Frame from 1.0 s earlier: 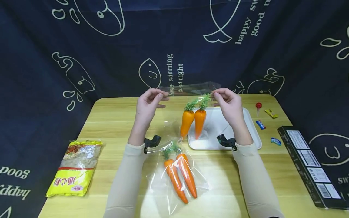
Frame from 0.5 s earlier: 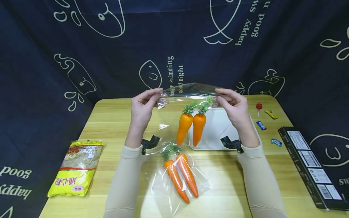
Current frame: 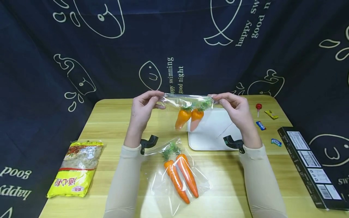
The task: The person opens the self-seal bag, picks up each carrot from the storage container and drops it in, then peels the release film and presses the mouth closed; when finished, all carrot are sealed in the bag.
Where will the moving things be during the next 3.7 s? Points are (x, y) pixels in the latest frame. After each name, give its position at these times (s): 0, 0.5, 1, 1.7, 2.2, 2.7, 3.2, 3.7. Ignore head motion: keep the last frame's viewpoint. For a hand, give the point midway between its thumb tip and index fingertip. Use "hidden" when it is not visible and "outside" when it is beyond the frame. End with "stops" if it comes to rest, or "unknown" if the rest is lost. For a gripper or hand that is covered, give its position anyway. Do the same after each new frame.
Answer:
clear self-seal bag with two carrots: (188, 113) (188, 112) (194, 115) (190, 124) (190, 126) (189, 123) (189, 124) (220, 144)
left hand: (163, 94) (166, 94) (182, 101) (181, 104) (174, 99) (182, 103) (179, 102) (198, 121)
right hand: (220, 99) (217, 99) (217, 97) (201, 107) (209, 109) (205, 108) (209, 107) (237, 124)

